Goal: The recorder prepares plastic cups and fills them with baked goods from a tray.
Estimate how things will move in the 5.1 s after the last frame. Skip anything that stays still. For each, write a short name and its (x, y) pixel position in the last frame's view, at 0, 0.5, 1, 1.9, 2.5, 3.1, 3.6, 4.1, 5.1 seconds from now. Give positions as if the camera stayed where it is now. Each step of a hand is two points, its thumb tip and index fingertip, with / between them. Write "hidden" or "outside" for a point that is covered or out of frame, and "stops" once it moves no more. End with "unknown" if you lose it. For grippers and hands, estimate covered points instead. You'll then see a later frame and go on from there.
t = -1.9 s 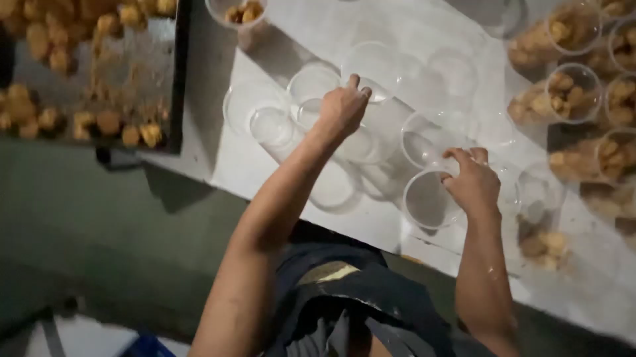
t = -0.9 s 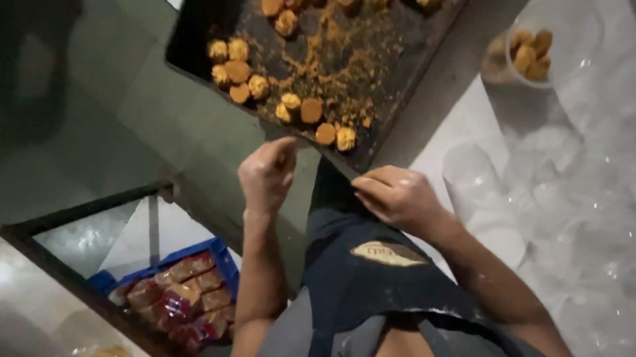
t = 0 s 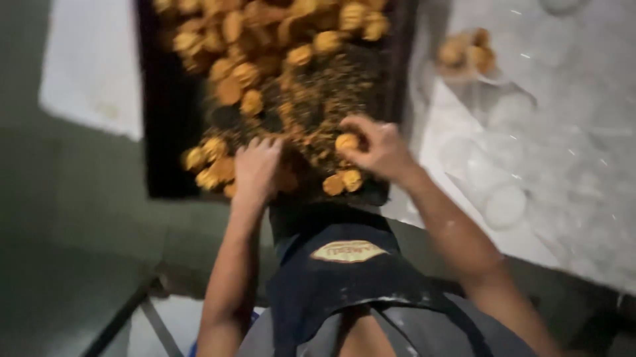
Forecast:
golden swirl cookie: (347, 144) (479, 45) hidden hidden hidden hidden hidden hidden hidden
golden swirl cookie: hidden (349, 128) (533, 67) (472, 45) hidden hidden hidden hidden hidden
golden swirl cookie: hidden (303, 56) (303, 56) (303, 56) (314, 95) (509, 59) hidden hidden hidden
golden swirl cookie: hidden hidden hidden hidden hidden (304, 83) (521, 57) hidden hidden
left hand: (275, 169)/(279, 146) (351, 131)/(351, 117) (504, 81)/(535, 61) (230, 89)/(225, 68) (233, 106)/(231, 81) (305, 93)/(293, 75) (523, 67)/(519, 38) (328, 92)/(323, 71) (223, 165)/(214, 153)
right hand: (341, 151)/(343, 126) (472, 70)/(468, 51) (524, 69)/(511, 35) (335, 66)/(335, 49) (312, 107)/(312, 86) (499, 66)/(514, 48) (537, 49)/(535, 24) (503, 40)/(496, 21) (268, 177)/(269, 159)

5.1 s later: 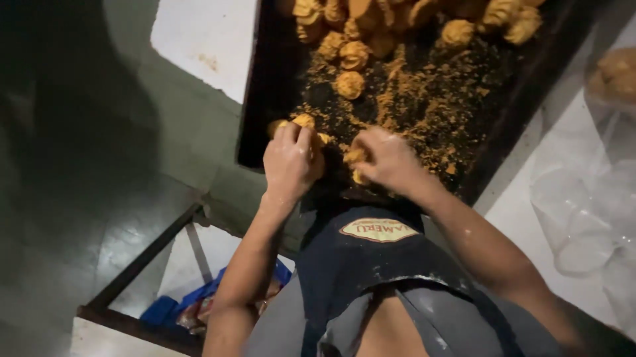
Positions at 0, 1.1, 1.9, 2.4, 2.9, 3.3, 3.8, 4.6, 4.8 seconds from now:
golden swirl cookie: (356, 157) (421, 115) (495, 140) outside hidden hidden hidden hidden hidden
golden swirl cookie: hidden (342, 137) (373, 143) outside outside hidden hidden hidden hidden
golden swirl cookie: (349, 84) (349, 84) (349, 84) (349, 84) (349, 84) (349, 84) (349, 84) (353, 112) (429, 122)
golden swirl cookie: hidden hidden hidden hidden hidden hidden hidden (309, 140) (322, 132)
left hand: (317, 147)/(312, 134) (347, 148)/(338, 122) (382, 153)/(376, 130) outside outside (582, 83)/(596, 64) (287, 120)/(281, 107) (312, 137)/(306, 110) (337, 123)/(323, 113)
right hand: (355, 166)/(360, 148) (437, 119)/(432, 103) (495, 154)/(499, 137) outside outside outside (457, 149)/(446, 122) (360, 127)/(366, 94) (421, 136)/(435, 103)

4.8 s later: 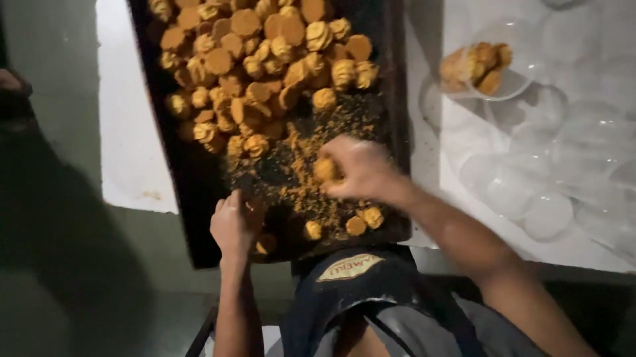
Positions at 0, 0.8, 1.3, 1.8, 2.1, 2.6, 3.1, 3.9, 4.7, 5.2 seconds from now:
clear plastic cup of cookies: (487, 65) (487, 65) (487, 65) (487, 65) (487, 65) (487, 65) (487, 65) (475, 62) hidden hidden
clear plastic cup: (492, 180) (492, 180) (492, 180) (492, 180) (492, 180) (492, 180) (492, 180) (492, 180) (497, 183) (466, 160)
golden swirl cookie: (326, 170) (516, 57) hidden hidden hidden hidden hidden hidden hidden hidden
golden swirl cookie: (254, 210) (491, 71) hidden hidden hidden hidden hidden hidden hidden hidden
golden swirl cookie: hidden (266, 246) (266, 246) (266, 246) (306, 216) (395, 148) (505, 65) hidden hidden hidden
golden swirl cookie: hidden (240, 228) (240, 228) (247, 220) (251, 216) (259, 207) (499, 48) hidden hidden hidden
left hand: (265, 197)/(249, 195) (501, 77)/(500, 60) (446, 86)/(453, 69) (230, 232)/(224, 213) (233, 235)/(228, 226) (270, 200)/(256, 186) (497, 41)/(489, 33) (426, 80)/(438, 70) (468, 173)/(470, 142) (259, 131)/(244, 116)
right hand: (327, 182)/(325, 153) (531, 59)/(530, 36) (479, 87)/(479, 70) (291, 241)/(277, 233) (271, 243)/(266, 239) (393, 152)/(395, 133) (516, 75)/(505, 52) (481, 97)/(481, 95) (504, 164)/(511, 130) (409, 91)/(418, 75)

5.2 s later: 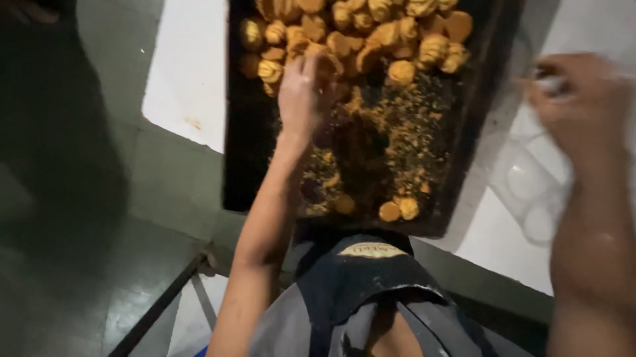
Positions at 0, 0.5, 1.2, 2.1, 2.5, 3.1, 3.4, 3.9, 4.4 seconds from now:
golden swirl cookie: hidden (359, 46) (497, 167) (497, 166) hidden hidden hidden hidden hidden
golden swirl cookie: hidden hidden (577, 140) (522, 163) hidden hidden hidden hidden hidden
golden swirl cookie: (400, 72) (400, 72) (400, 72) (400, 72) (409, 89) (423, 118) (538, 168) (530, 159) hidden
golden swirl cookie: hidden hidden hidden hidden hidden hidden (382, 96) (526, 157) (502, 164)
left hand: (336, 79)/(328, 57) (300, 56)/(283, 39) (566, 148)/(583, 127) (364, 87)/(361, 70) (366, 92)/(376, 70) (368, 92)/(371, 75) (388, 106)/(377, 94) (517, 166)/(515, 148) (445, 137)/(446, 105)
right hand: (520, 77)/(533, 63) (357, 48)/(367, 26) (523, 171)/(501, 158) (530, 180)/(523, 160) (396, 88)/(388, 65) (417, 123)/(429, 97) (543, 176)/(541, 168) (535, 185)/(534, 162) (517, 179)/(510, 174)

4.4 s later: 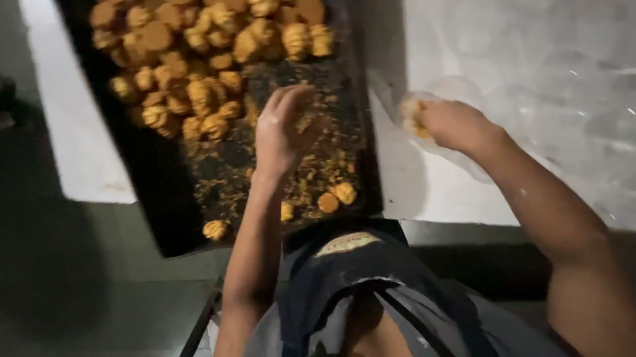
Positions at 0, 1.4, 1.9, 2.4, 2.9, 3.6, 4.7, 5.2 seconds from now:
golden swirl cookie: hidden (291, 107) (398, 113) (424, 111) hidden hidden hidden hidden
golden swirl cookie: hidden hidden hidden (264, 134) (433, 113) hidden hidden hidden
golden swirl cookie: hidden hidden hidden hidden (232, 113) (232, 113) (440, 110) hidden
golden swirl cookie: hidden hidden hidden hidden hidden hidden (257, 134) (440, 121)
left hand: (329, 119)/(315, 89) (244, 136)/(222, 109) (238, 145)/(214, 113) (275, 132)/(262, 131) (364, 119)/(342, 96) (191, 129)/(179, 110) (273, 142)/(251, 119) (445, 135)/(439, 98)
right hand: (436, 127)/(431, 124) (293, 113)/(291, 88) (388, 131)/(391, 103) (437, 118)/(425, 101) (445, 115)/(433, 108) (326, 119)/(315, 113) (436, 117)/(442, 96) (447, 126)/(441, 98)

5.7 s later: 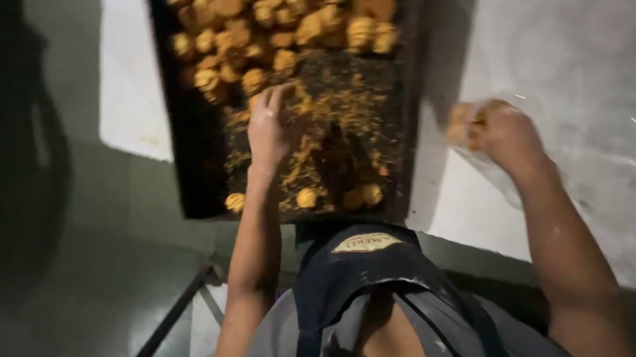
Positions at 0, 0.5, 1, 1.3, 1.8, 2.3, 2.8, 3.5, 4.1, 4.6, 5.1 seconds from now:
golden swirl cookie: (258, 107) (258, 107) (310, 128) (351, 145) (492, 103) hidden hidden hidden hidden hidden hidden
golden swirl cookie: hidden hidden hidden hidden (321, 152) (321, 152) (321, 152) (442, 159) (529, 126) hidden hidden
golden swirl cookie: hidden hidden hidden (224, 94) (276, 113) (276, 113) (276, 113) (368, 135) (505, 120) hidden hidden
left hand: (298, 118)/(289, 86) (206, 86)/(201, 71) (219, 89)/(204, 79) (222, 98)/(218, 93) (272, 124)/(257, 104) (289, 126)/(280, 104) (260, 125)/(248, 102) (372, 145)/(374, 112) (485, 112)/(499, 97) (206, 128)/(193, 110) (221, 104)/(215, 95)
right hand: (470, 127)/(482, 120) (378, 100)/(379, 90) (271, 129)/(268, 115) (341, 161)/(341, 129) (445, 131)/(437, 125) (487, 120)/(496, 123) (470, 137)/(451, 125) (429, 167)/(442, 147) (535, 139)/(546, 114) (450, 118)/(459, 108) (264, 96)/(255, 74)

